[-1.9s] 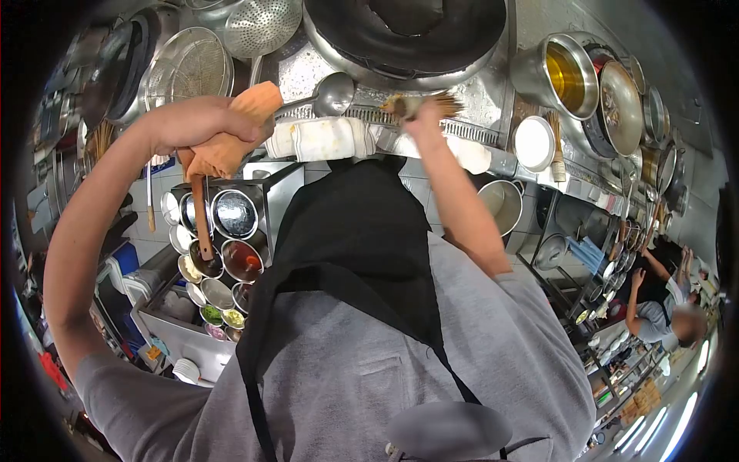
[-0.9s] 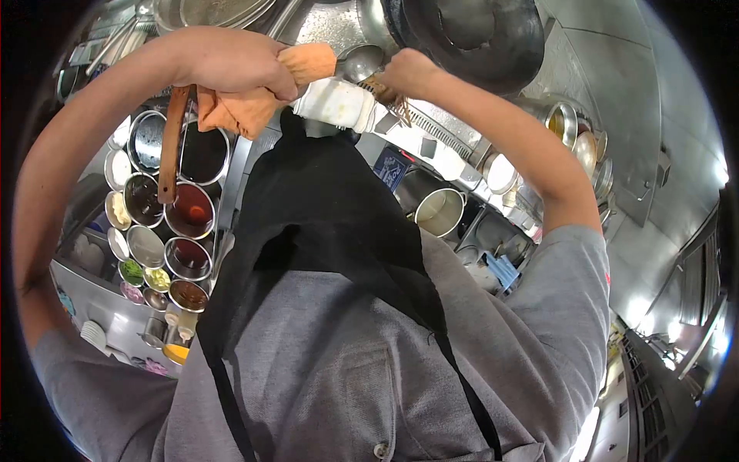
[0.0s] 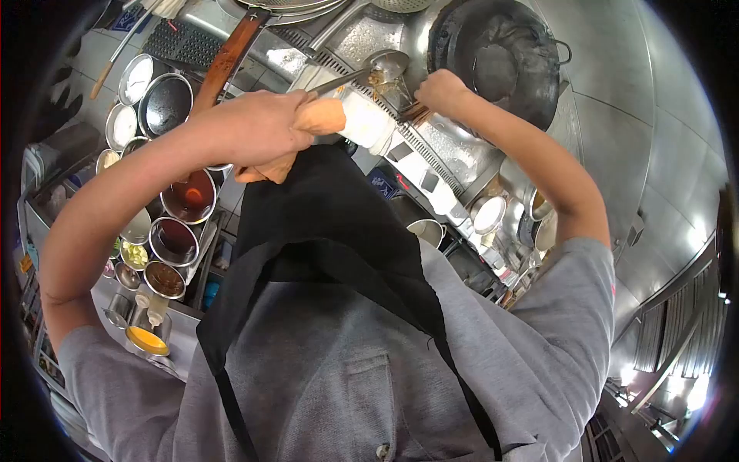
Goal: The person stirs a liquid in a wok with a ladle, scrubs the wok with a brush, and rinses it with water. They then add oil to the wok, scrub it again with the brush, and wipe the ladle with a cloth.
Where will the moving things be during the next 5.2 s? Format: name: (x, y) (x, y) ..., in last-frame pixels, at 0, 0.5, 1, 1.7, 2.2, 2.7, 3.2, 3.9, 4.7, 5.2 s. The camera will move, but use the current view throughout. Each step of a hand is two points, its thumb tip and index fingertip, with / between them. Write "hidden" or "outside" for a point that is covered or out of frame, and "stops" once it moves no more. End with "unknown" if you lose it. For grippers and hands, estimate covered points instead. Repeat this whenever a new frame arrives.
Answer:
orange cloth: (294, 133) (287, 149) (281, 144) (280, 159) (287, 153) (302, 147) (266, 181) (352, 278) (428, 190) (362, 114)
steel ladle with wooden grip: (387, 66) (372, 70) (371, 46) (372, 52) (375, 36) (383, 30) (393, 38) (465, 177) (603, 71) (512, 6)
bamboo wok brush: (417, 111) (410, 111) (414, 77) (384, 81) (387, 57) (389, 34) (450, 154) (472, 176) (480, 187) hidden
left hand: (306, 139)/(301, 99) (281, 165)/(284, 120) (292, 152)/(284, 124) (270, 180)/(268, 142) (289, 168)/(278, 136) (300, 164)/(290, 134) (279, 176)/(280, 165) (376, 291)/(368, 249) (454, 192)/(445, 168) (376, 118)/(367, 90)
right hand: (430, 100)/(434, 101) (422, 104)/(426, 104) (439, 65)/(438, 64) (404, 63)/(406, 63) (412, 41)/(411, 42) (415, 30)/(418, 28) (461, 184)/(467, 179) (454, 189)/(464, 192) (459, 196)/(477, 194) (499, 165)/(491, 151)

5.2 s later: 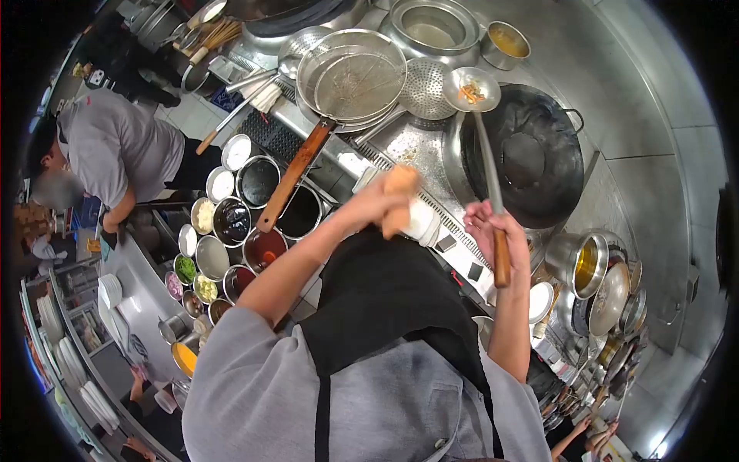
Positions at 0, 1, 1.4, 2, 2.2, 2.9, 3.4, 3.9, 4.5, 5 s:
orange cloth: (397, 199) (314, 317) (162, 455) (147, 448) (149, 448) (150, 450) (150, 448) (154, 454) (265, 348) (291, 301)
steel ladle with wooden grip: (471, 90) (306, 212) (174, 394) (103, 375) (86, 349) (73, 237) (63, 295) (125, 328) (525, 24) (507, 36)
left hand: (405, 199)/(402, 181) (320, 317)/(309, 302) (165, 450)/(159, 456) (154, 448)/(146, 455) (153, 447)/(145, 454) (150, 446)/(146, 455) (153, 447)/(147, 455) (153, 451)/(146, 458) (278, 344)/(257, 331) (310, 296)/(281, 273)
right hand: (493, 219)/(487, 210) (445, 343)/(437, 325) (279, 426)/(276, 415) (126, 369)/(125, 368) (102, 343)/(102, 342) (106, 238)/(108, 235) (79, 283)/(80, 290) (236, 381)/(226, 362) (514, 95)/(515, 99) (512, 58)/(517, 68)

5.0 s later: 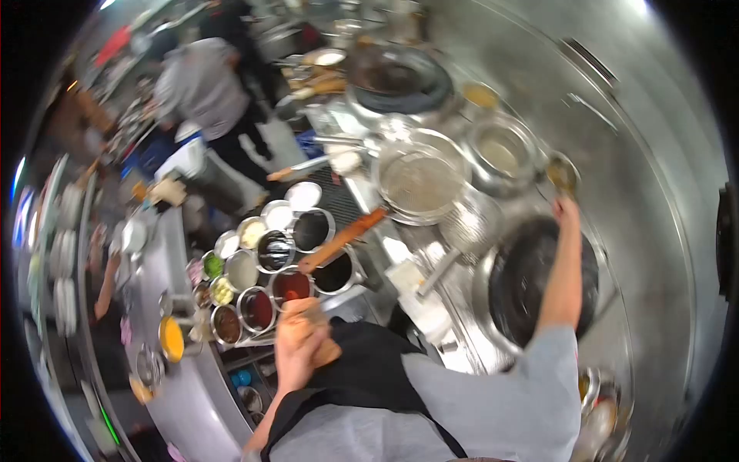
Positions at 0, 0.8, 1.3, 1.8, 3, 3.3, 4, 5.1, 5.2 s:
orange cloth: (306, 329) (324, 315) (310, 342) (299, 352) (395, 305) (418, 270) (429, 298) (299, 346) (297, 348)
steel ladle with wooden grip: (559, 171) (497, 150) (548, 167) (529, 143) (451, 264) (464, 278) hidden (431, 272) (423, 302)
perforated steel skimmer: (469, 223) (469, 223) (469, 223) (469, 223) (463, 225) (471, 224) (454, 245) stops
left hand: (323, 332)/(308, 306) (336, 324)/(335, 311) (317, 336)/(319, 335) (307, 347)/(307, 346) (403, 301)/(408, 304) (427, 265)/(429, 267) (434, 309)/(439, 303) (299, 354)/(298, 338) (296, 355)/(296, 341)
right hand: (558, 192)/(560, 203) (516, 178)/(520, 182) (569, 223)/(568, 223) (536, 204)/(539, 209) (460, 378)/(452, 364) (420, 380)/(427, 375) (515, 216)/(514, 216) (447, 358)/(446, 348) (430, 386)/(425, 376)

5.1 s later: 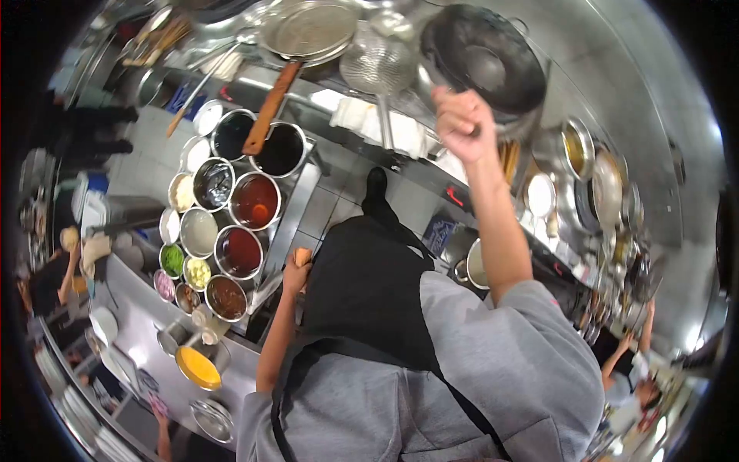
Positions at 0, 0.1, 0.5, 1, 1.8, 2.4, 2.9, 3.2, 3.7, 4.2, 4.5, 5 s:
orange cloth: (303, 258) (302, 262) (298, 261) (308, 253) (315, 263) (327, 242) (322, 202) (318, 203) (326, 206) (325, 282) (317, 265) (301, 250)
steel ladle with wooden grip: (390, 28) (398, 56) (502, 142) (515, 140) outside outside (552, 54) (560, 63) outside outside outside (404, 43)
left hand: (308, 265)/(295, 252) (307, 270)/(295, 258) (304, 263)/(297, 256) (311, 260)/(303, 243) (321, 261)/(307, 258) (335, 238)/(314, 232) (329, 208)/(320, 201) (324, 208)/(318, 198) (335, 208)/(320, 204) (332, 279)/(319, 279) (324, 266)/(308, 261) (304, 257)/(292, 246)
right hand: (463, 99)/(454, 92) (468, 144)/(457, 134) (516, 235)/(515, 232) (514, 250)/(512, 244) outside outside (576, 84)/(582, 89) (593, 114)/(592, 116) (484, 5)/(486, 7) outside outside (469, 130)/(462, 123)

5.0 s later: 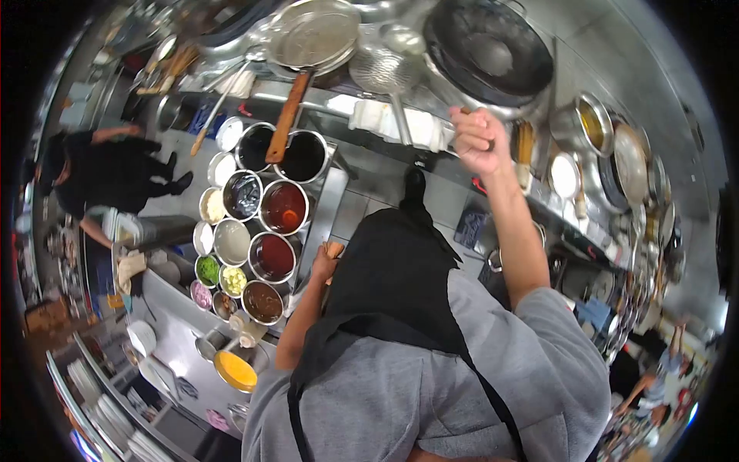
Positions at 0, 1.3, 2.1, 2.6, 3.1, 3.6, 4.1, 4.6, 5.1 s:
orange cloth: (334, 252) (335, 254) (481, 188) (490, 153) (463, 151) (453, 147) (476, 93) stops
steel ladle with wooden grip: (403, 40) (434, 94) (385, 72) stops
bamboo wok brush: (523, 152) (523, 152) (524, 153) (525, 152) (551, 168) (560, 148) (504, 67) (509, 46) (515, 44)
left hand: (337, 258)/(324, 248) (339, 263)/(327, 248) (492, 202)/(481, 173) (500, 164)/(491, 140) (476, 158)/(463, 141) (468, 146)/(457, 138) (477, 78)/(480, 87) (484, 81)/(474, 84) (484, 82)/(474, 85)
right hand: (475, 114)/(468, 109) (505, 194)/(493, 190) (523, 165)/(528, 170) (522, 162)/(526, 164) (531, 171)/(538, 163) (546, 160)/(557, 153) (522, 69)/(522, 67) (518, 49)/(520, 47) (523, 51)/(523, 48)

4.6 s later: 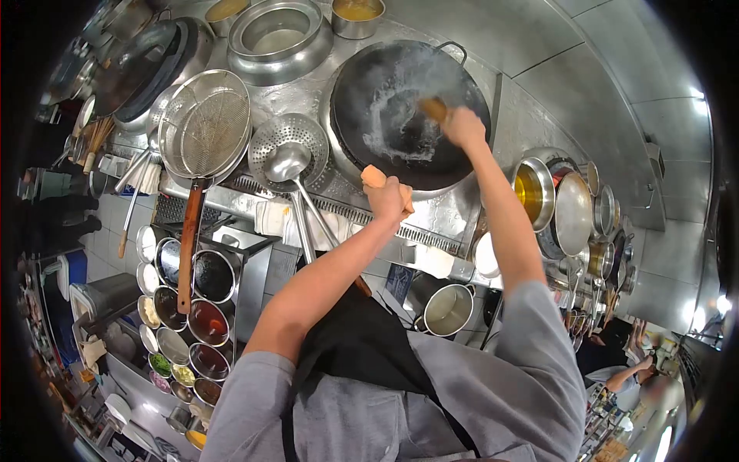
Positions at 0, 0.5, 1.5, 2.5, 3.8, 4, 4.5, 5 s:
orange cloth: (386, 187) (385, 187) (364, 216) (384, 188) (426, 177) (396, 165) (367, 194) (389, 231)
bamboo wok brush: (436, 111) (444, 109) (433, 98) (426, 103) (455, 183) (439, 196) (457, 233) (456, 236)
black wok: (410, 114) (411, 116) (411, 115) (416, 120) (501, 161) (480, 145) (428, 136) (440, 140)
left hand: (395, 179)/(384, 178) (395, 181)/(384, 179) (366, 188)/(378, 203) (393, 179)/(391, 182) (435, 190)/(416, 166) (411, 183)/(382, 160) (378, 189)/(356, 185) (394, 211)/(397, 215)
right hand: (445, 122)/(449, 116) (451, 126)/(452, 119) (433, 104)/(443, 105) (434, 119)/(437, 112) (468, 213)/(465, 189) (443, 227)/(453, 206) (444, 255)/(459, 241) (411, 285)/(412, 278)

